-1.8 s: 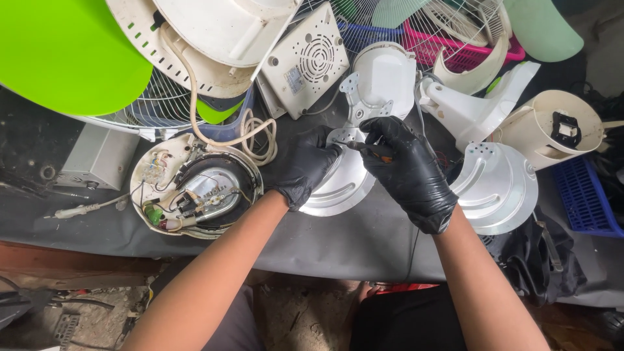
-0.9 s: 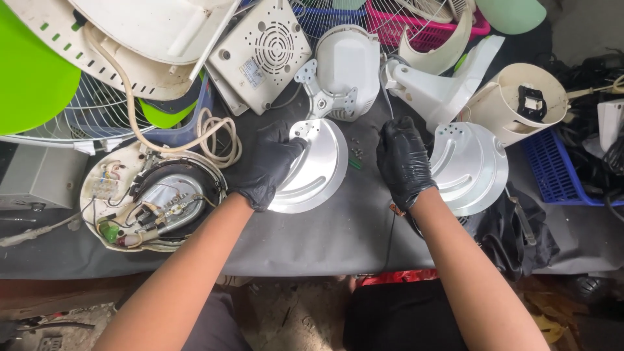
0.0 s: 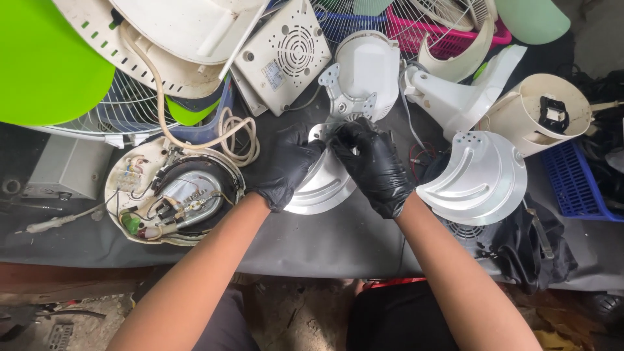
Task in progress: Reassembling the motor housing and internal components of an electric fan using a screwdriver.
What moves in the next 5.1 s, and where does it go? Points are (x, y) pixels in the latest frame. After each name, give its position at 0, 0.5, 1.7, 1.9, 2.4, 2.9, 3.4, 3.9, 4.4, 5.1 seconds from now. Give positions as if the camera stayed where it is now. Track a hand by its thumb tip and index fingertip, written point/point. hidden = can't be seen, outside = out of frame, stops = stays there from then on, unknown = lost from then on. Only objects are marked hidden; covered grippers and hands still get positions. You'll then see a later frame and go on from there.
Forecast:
curved silver fan blade: (322, 180) (315, 188) (328, 167) (328, 167) (330, 167) (333, 164) (335, 162) (330, 155) (313, 136) (294, 134)
three-armed metal blade hub: (342, 105) (341, 104) (341, 107) (341, 108) (343, 107) (347, 101) (351, 99) (377, 97) (405, 98) (329, 116)
orange and black screwdriver: (394, 152) (396, 167) stops
left hand: (317, 144)/(318, 135) (330, 137)/(330, 136) (321, 140)/(321, 130) (315, 144)/(314, 133) (324, 141)/(322, 125) (326, 135)/(323, 122) (329, 135)/(326, 123) (324, 121)/(318, 111) (291, 92)/(284, 91) (282, 101)/(277, 92)
right hand: (329, 137)/(336, 139) (308, 136)/(316, 142) (370, 136)/(380, 134) (372, 156)/(375, 151) (374, 150)/(379, 143) (355, 121)/(350, 119) (351, 118)/(350, 117) (373, 113)/(375, 119) (402, 114)/(400, 124) (305, 138)/(306, 144)

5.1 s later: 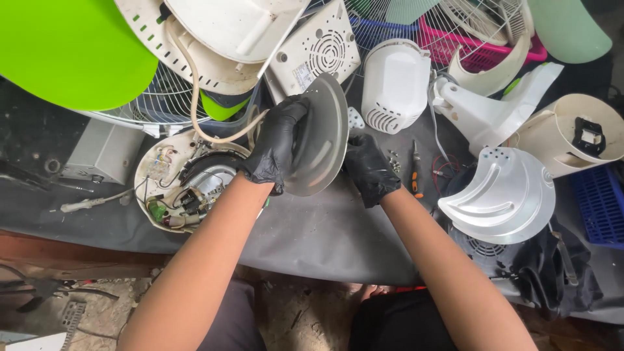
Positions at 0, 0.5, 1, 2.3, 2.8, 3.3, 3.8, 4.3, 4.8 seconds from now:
curved silver fan blade: (320, 137) (336, 132) (420, 130) (513, 183) (532, 185) (527, 177) (533, 166) (528, 162) (520, 170)
stack of silver fan blades: (506, 195) (506, 195) (506, 195) (504, 233) (526, 214) (515, 210) (514, 201) (513, 201) (502, 199)
three-armed metal blade hub: (355, 121) (343, 130) (331, 140) stops
left hand: (312, 103)/(307, 93) (306, 93)/(303, 90) (405, 139)/(399, 135) (529, 216)/(493, 162) (523, 260)/(513, 160) (482, 217)/(494, 173) (485, 211)/(510, 168) (502, 216)/(512, 154) (501, 228)/(496, 147)
right hand: (329, 141)/(329, 147) (367, 117)/(361, 118) (432, 146)/(438, 137) (542, 188)/(549, 189) (551, 176)/(564, 177) (545, 182)/(571, 172) (548, 168)/(577, 154) (559, 165)/(584, 155) (551, 165)/(564, 146)

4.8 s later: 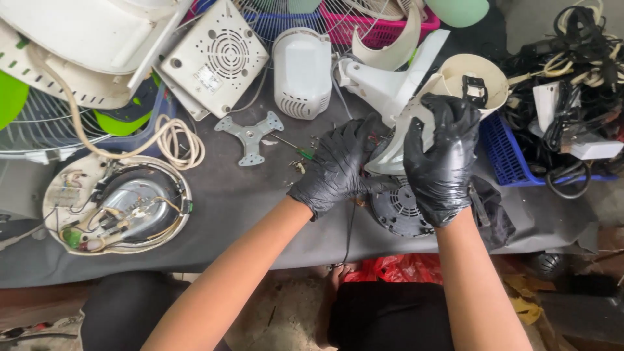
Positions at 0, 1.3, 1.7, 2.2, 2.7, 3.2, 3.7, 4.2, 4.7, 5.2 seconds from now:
curved silver fan blade: (405, 132) (435, 135) stops
stack of silver fan blades: (392, 161) (437, 157) stops
three-armed metal blade hub: (250, 136) (253, 135) (248, 116) (268, 107) (263, 113) (267, 106) (253, 122) (257, 112) stops
left hand: (395, 187)/(380, 114) (231, 114)/(228, 103) (230, 123)/(210, 91) (253, 126)/(253, 123) (248, 122)/(246, 114) (240, 114)/(245, 108) (244, 123)/(239, 139) (238, 126)/(212, 98) (239, 132)/(237, 113) (194, 161)/(200, 161)
right hand: (420, 121)/(423, 103) (202, 163)/(228, 138) (256, 126)/(257, 115) (282, 107)/(282, 107) (263, 117)/(273, 107) (272, 114)/(271, 113) (234, 130)/(240, 106) (253, 120)/(263, 109) (263, 121)/(263, 110) (218, 142)/(217, 137)

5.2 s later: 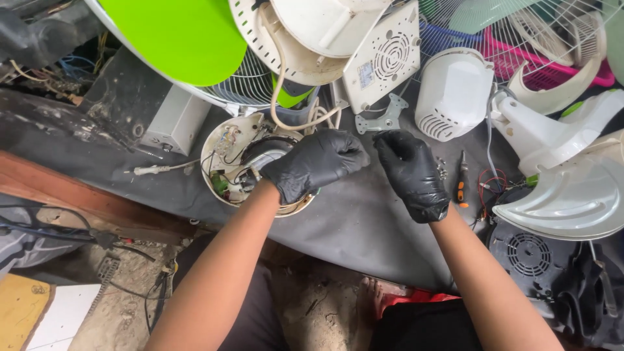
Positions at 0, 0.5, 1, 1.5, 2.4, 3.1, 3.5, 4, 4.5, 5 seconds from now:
orange and black screwdriver: (462, 180) (462, 180) (462, 180) (462, 180) (472, 180) (488, 161) (453, 154) (435, 155) (462, 142) (471, 138)
round cream housing with wiring and cord: (253, 164) (261, 171) (288, 179) (367, 184) (383, 178) (382, 178) (386, 175) (383, 177) (394, 166) (398, 162)
left hand: (370, 159)/(367, 158) (261, 141)/(255, 143) (277, 154)/(278, 136) (352, 175)/(352, 164) (407, 199)/(401, 124) (397, 171)/(401, 126) (392, 219)/(394, 128) (413, 209)/(411, 117) (373, 116)/(371, 102) (380, 123)/(375, 118)
right hand: (377, 142)/(374, 137) (281, 166)/(292, 168) (321, 173)/(321, 168) (389, 166)/(391, 160) (468, 161)/(474, 160) (496, 158)/(488, 154) (432, 160)/(441, 161) (426, 162)/(428, 166) (452, 153)/(456, 153) (456, 147)/(458, 149)

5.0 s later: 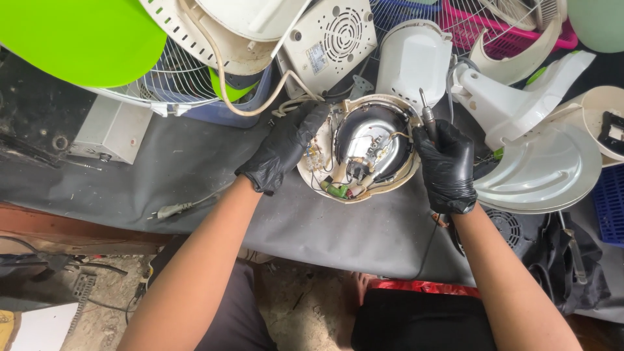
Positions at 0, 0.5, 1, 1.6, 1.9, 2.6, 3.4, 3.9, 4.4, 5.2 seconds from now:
orange and black screwdriver: (428, 117) (430, 113) (428, 113) (428, 111) (453, 111) (454, 137) (434, 155) (433, 152) (433, 152) (422, 155)
left hand: (328, 110)/(326, 104) (329, 121)/(331, 100) (335, 104)/(337, 95) (335, 107)/(335, 96) (331, 103)/(328, 93) (324, 101)/(325, 92) (320, 103)/(323, 96) (321, 102)/(324, 93) (322, 101)/(324, 92) (328, 98)/(333, 91)
right hand: (416, 127)/(418, 129) (420, 127)/(421, 129) (416, 125)/(420, 126) (419, 116)/(420, 128) (448, 125)/(448, 116) (450, 129)/(465, 120) (418, 153)/(421, 146) (411, 145)/(416, 138) (411, 143)/(419, 138) (412, 151)/(418, 151)

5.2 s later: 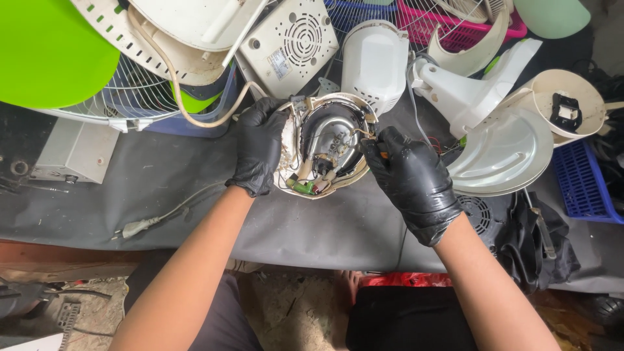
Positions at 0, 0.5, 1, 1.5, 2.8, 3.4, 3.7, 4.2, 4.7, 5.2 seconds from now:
orange and black screwdriver: (371, 148) (362, 148) (362, 149) (366, 146) (367, 153) (384, 143) (353, 159) (351, 156) (359, 146) (361, 145)
right hand: (373, 146)/(378, 146) (369, 153)/(360, 144) (362, 150)/(368, 144) (358, 147)/(372, 134) (358, 150)/(365, 145) (389, 150)/(389, 146) (354, 154)/(349, 147) (337, 166)/(337, 137) (349, 152)/(347, 138) (351, 151)/(349, 133)

